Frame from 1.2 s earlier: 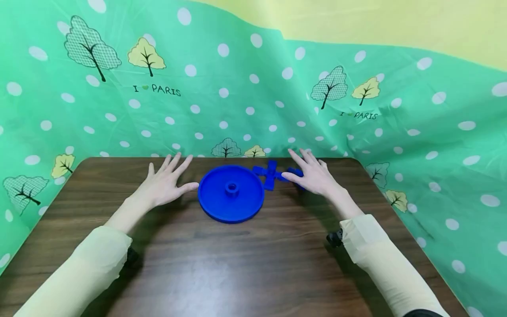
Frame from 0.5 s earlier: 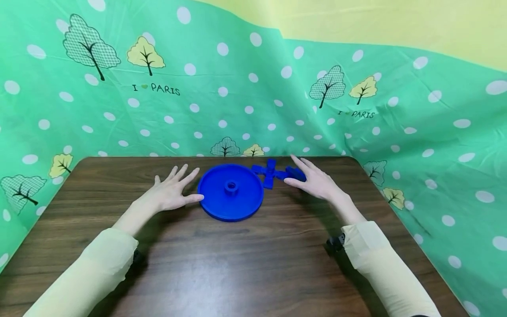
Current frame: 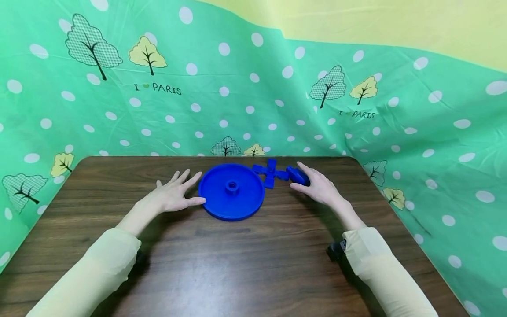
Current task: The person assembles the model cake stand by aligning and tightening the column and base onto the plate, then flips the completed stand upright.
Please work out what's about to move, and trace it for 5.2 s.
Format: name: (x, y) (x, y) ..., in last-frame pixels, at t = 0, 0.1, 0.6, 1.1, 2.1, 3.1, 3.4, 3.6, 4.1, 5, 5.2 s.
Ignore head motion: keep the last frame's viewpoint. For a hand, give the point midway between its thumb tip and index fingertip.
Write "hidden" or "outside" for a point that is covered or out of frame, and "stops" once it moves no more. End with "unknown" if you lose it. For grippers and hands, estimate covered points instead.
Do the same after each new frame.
blue cylindrical column: (297, 175) (297, 175) (297, 176) (297, 175) (300, 176) (282, 160) (265, 162) (255, 166) (245, 176) (236, 178) (235, 179)
right hand: (303, 173) (303, 174) (306, 175) (307, 175) (310, 175) (294, 157) (275, 159) (264, 161) (251, 169) (241, 171) (239, 172)

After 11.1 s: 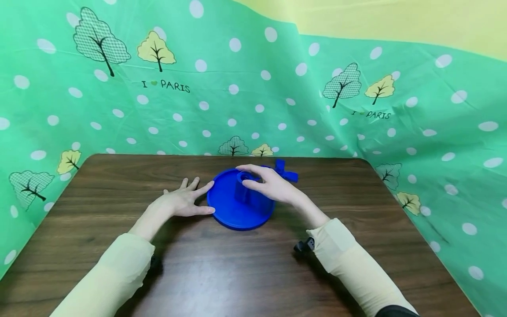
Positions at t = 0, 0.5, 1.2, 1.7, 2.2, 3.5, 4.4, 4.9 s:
right hand: (246, 175) (246, 175) (246, 179) (246, 177) (245, 177) (251, 175) (289, 162) (295, 164)

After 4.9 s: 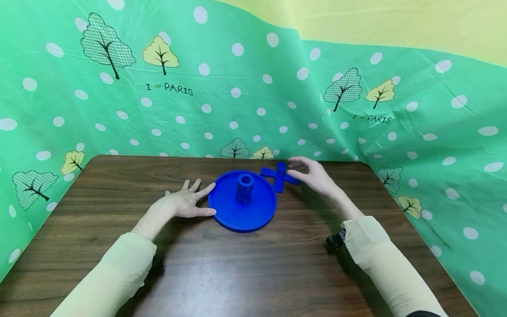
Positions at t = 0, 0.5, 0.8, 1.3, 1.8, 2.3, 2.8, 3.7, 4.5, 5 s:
blue cross-shaped base: (280, 176) (280, 176) (281, 176) (280, 176) (281, 176) (283, 173) (284, 169) (277, 160) (268, 155) (260, 156)
right hand: (296, 166) (298, 172) (297, 177) (297, 180) (299, 178) (301, 173) (301, 166) (296, 159) (287, 155) (279, 157)

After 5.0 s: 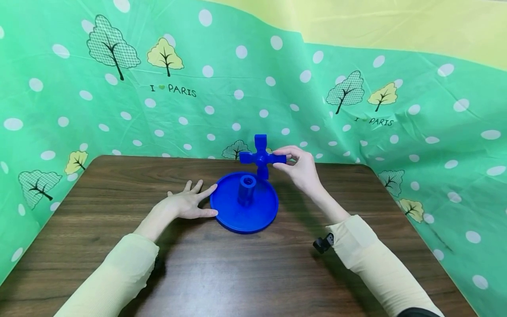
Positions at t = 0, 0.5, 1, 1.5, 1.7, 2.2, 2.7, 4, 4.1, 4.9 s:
blue cross-shaped base: (262, 158) (257, 159) (252, 164) (249, 169) (247, 173) (248, 174) stops
right hand: (281, 159) (277, 160) (272, 164) (269, 169) (268, 170) (268, 176) (268, 179) (268, 182) (270, 180) (268, 167)

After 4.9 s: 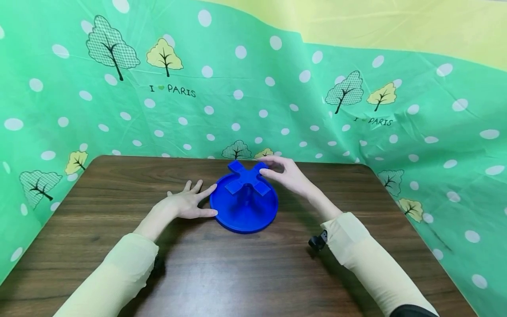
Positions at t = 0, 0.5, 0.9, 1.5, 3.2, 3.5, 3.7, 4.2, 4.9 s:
right hand: (267, 167) (273, 174) (274, 182) (278, 183) (276, 186) (280, 171) (275, 168) (269, 177) (271, 188)

